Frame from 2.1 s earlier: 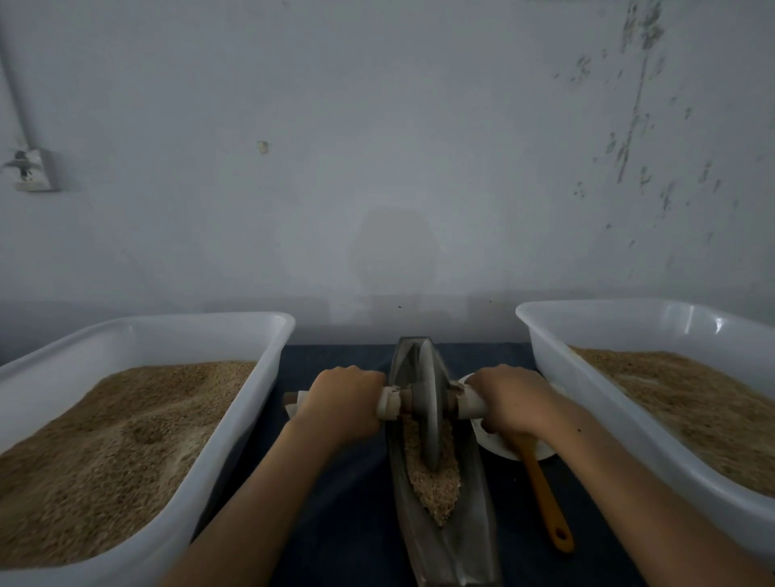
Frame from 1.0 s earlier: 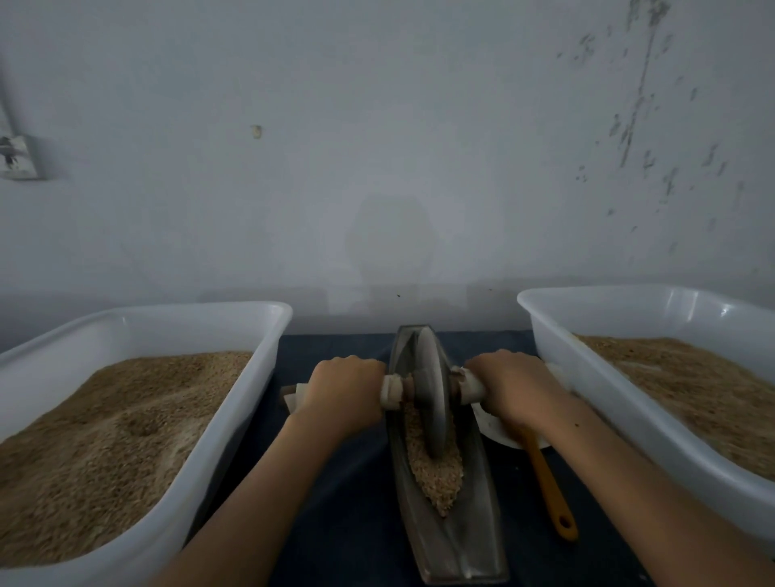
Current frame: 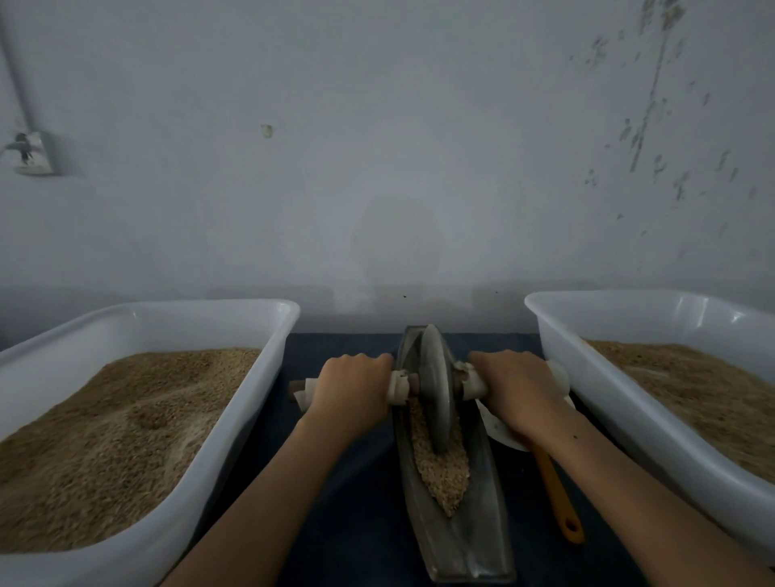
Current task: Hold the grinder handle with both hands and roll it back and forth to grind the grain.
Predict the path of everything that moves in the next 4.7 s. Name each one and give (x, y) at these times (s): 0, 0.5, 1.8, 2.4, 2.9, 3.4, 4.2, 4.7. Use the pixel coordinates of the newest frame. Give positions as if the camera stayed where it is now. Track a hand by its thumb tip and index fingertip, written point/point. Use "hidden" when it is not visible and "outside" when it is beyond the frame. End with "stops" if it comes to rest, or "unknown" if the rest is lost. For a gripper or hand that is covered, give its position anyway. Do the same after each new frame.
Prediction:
left hand: (394, 380)/(388, 368) (390, 398)/(387, 389) (393, 389)/(385, 383) (394, 383)/(388, 371) (390, 403)/(388, 390) (391, 394)/(386, 384) (391, 395)/(386, 387) (394, 381)/(389, 373)
right hand: (474, 370)/(471, 373) (489, 405)/(475, 390) (489, 398)/(470, 383) (482, 387)/(472, 384) (489, 406)/(475, 391) (489, 397)/(472, 386) (487, 398)/(474, 387) (478, 376)/(473, 375)

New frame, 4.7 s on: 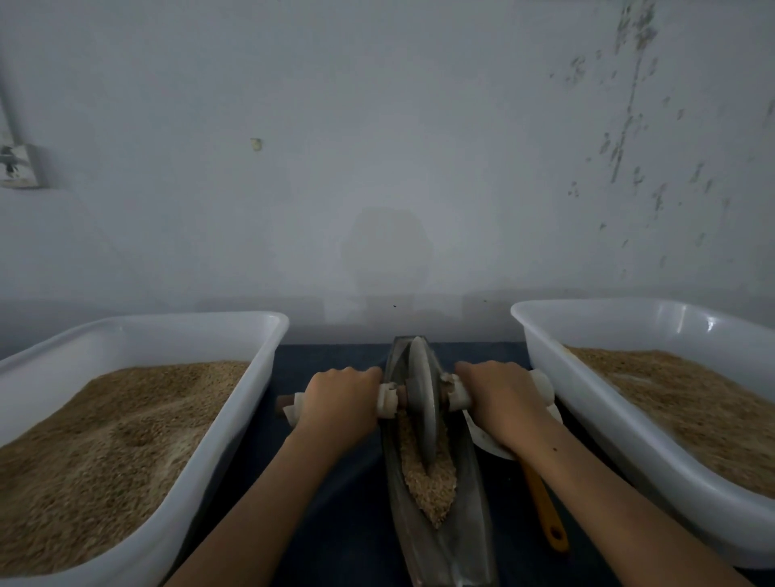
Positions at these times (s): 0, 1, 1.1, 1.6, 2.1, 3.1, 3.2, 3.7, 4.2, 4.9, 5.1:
left hand: (383, 392)/(378, 385) (379, 407)/(378, 396) (374, 422)/(380, 409) (379, 399)/(370, 392) (373, 420)/(375, 407) (376, 407)/(373, 399) (376, 410)/(372, 400) (376, 410)/(374, 399) (373, 417)/(376, 405) (375, 410)/(372, 394) (368, 426)/(372, 407)
right hand: (465, 386)/(460, 385) (473, 407)/(461, 395) (478, 422)/(463, 401) (466, 388)/(463, 389) (476, 420)/(464, 403) (471, 391)/(458, 390) (469, 390)/(459, 390) (473, 410)/(460, 400) (474, 416)/(457, 401) (474, 402)/(458, 396) (477, 420)/(460, 405)

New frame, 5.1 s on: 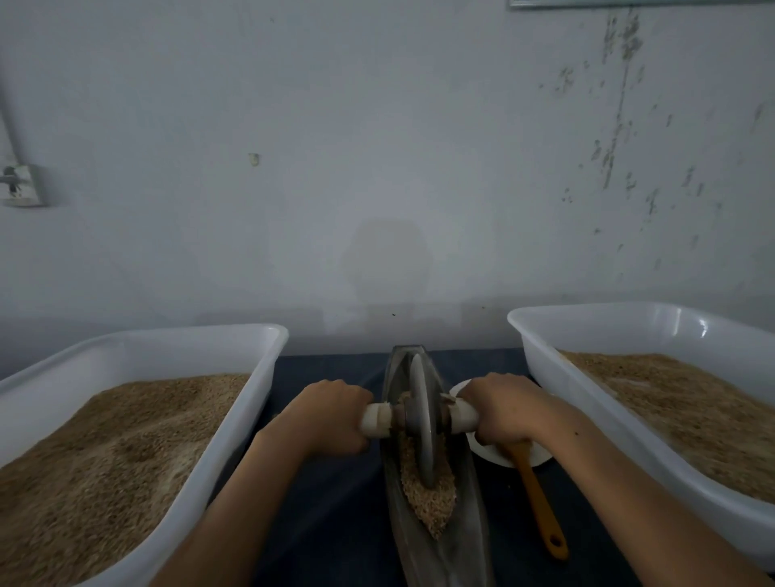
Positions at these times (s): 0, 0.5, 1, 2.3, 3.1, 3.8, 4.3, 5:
left hand: (367, 436)/(371, 417) (375, 413)/(369, 394) (374, 421)/(370, 401) (366, 430)/(366, 411) (366, 435)/(368, 418) (366, 439)/(367, 426) (370, 409)/(365, 401) (370, 410)/(368, 398)
right hand: (475, 428)/(459, 413) (468, 402)/(457, 402) (472, 417)/(456, 404) (479, 430)/(462, 411) (476, 428)/(460, 408) (474, 430)/(460, 413) (466, 399)/(456, 399) (466, 396)/(454, 396)

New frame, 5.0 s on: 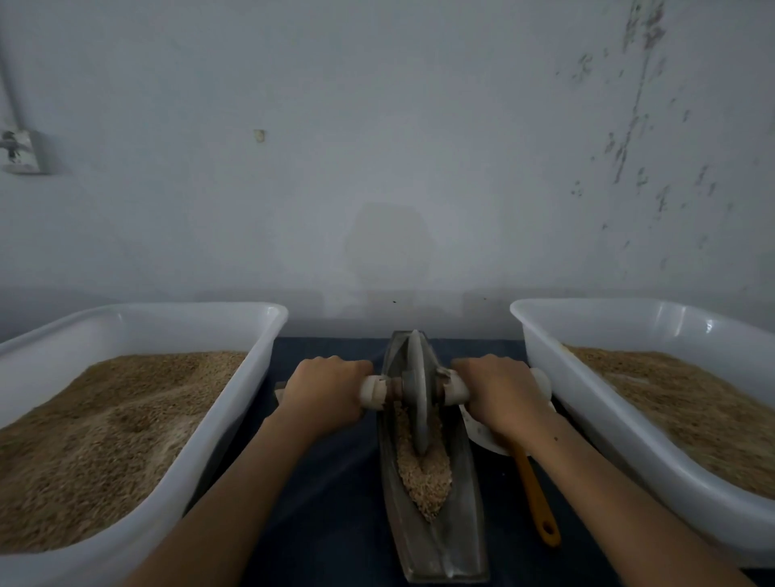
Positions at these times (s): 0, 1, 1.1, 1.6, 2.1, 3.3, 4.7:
left hand: (368, 393)/(367, 380) (365, 393)/(365, 379) (361, 408)/(364, 394) (367, 386)/(360, 378) (359, 423)/(360, 404) (367, 381)/(362, 371) (366, 390)/(362, 380)
right hand: (465, 383)/(453, 382) (468, 391)/(455, 386) (472, 407)/(456, 392) (465, 382)/(453, 377) (476, 422)/(461, 403) (471, 393)/(457, 384) (463, 381)/(454, 378)

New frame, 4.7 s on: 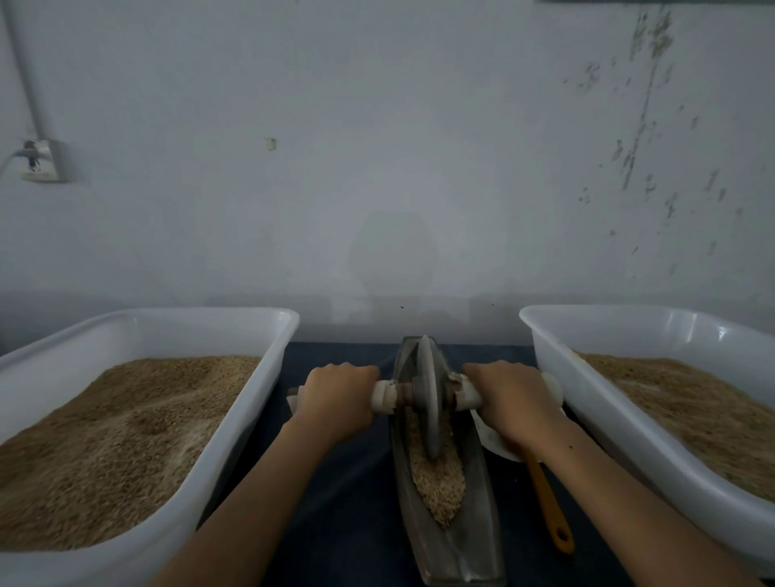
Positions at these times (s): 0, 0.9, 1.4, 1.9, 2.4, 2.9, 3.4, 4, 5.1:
metal grinding wheel with handles: (427, 395) (428, 394) (428, 395) (431, 409) (430, 394) (430, 402) (429, 408) (427, 395) (431, 410)
left hand: (378, 395)/(373, 385) (376, 395)/(372, 385) (372, 397)/(370, 388) (367, 428)/(368, 410) (373, 398)/(370, 387) (371, 411)/(370, 399) (365, 428)/(370, 405) (370, 396)/(370, 387) (365, 433)/(366, 412)
right hand: (474, 387)/(464, 383) (479, 394)/(470, 391) (482, 399)/(471, 389) (490, 429)/(476, 406) (483, 395)/(471, 386) (483, 409)/(470, 395) (489, 425)/(474, 402) (482, 399)/(469, 389) (490, 431)/(471, 408)

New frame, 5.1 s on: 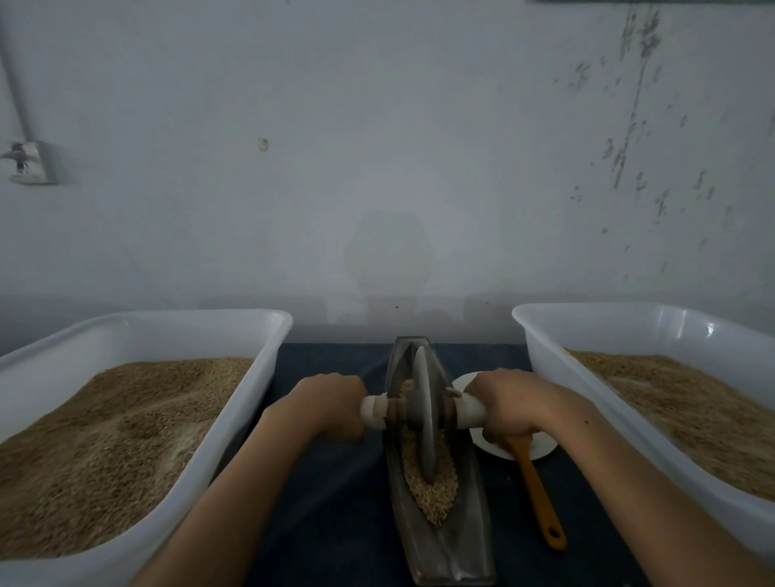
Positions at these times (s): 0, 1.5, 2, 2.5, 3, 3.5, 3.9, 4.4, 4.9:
metal grinding wheel with handles: (424, 410) (427, 405) (422, 390) (421, 408) (422, 401) (419, 393) (425, 413) (420, 393) (423, 405)
left hand: (358, 434)/(360, 413) (362, 417)/(360, 399) (369, 387)/(364, 376) (359, 431)/(358, 416) (360, 410)/(359, 393) (363, 395)/(361, 386) (358, 434)/(357, 417) (367, 397)/(362, 387) (360, 424)/(358, 410)
right hand: (482, 430)/(464, 407) (479, 422)/(464, 403) (470, 383)/(459, 374) (477, 414)/(461, 396) (478, 410)/(468, 399) (472, 386)/(465, 386) (487, 432)/(472, 411) (473, 385)/(463, 381) (481, 415)/(469, 400)

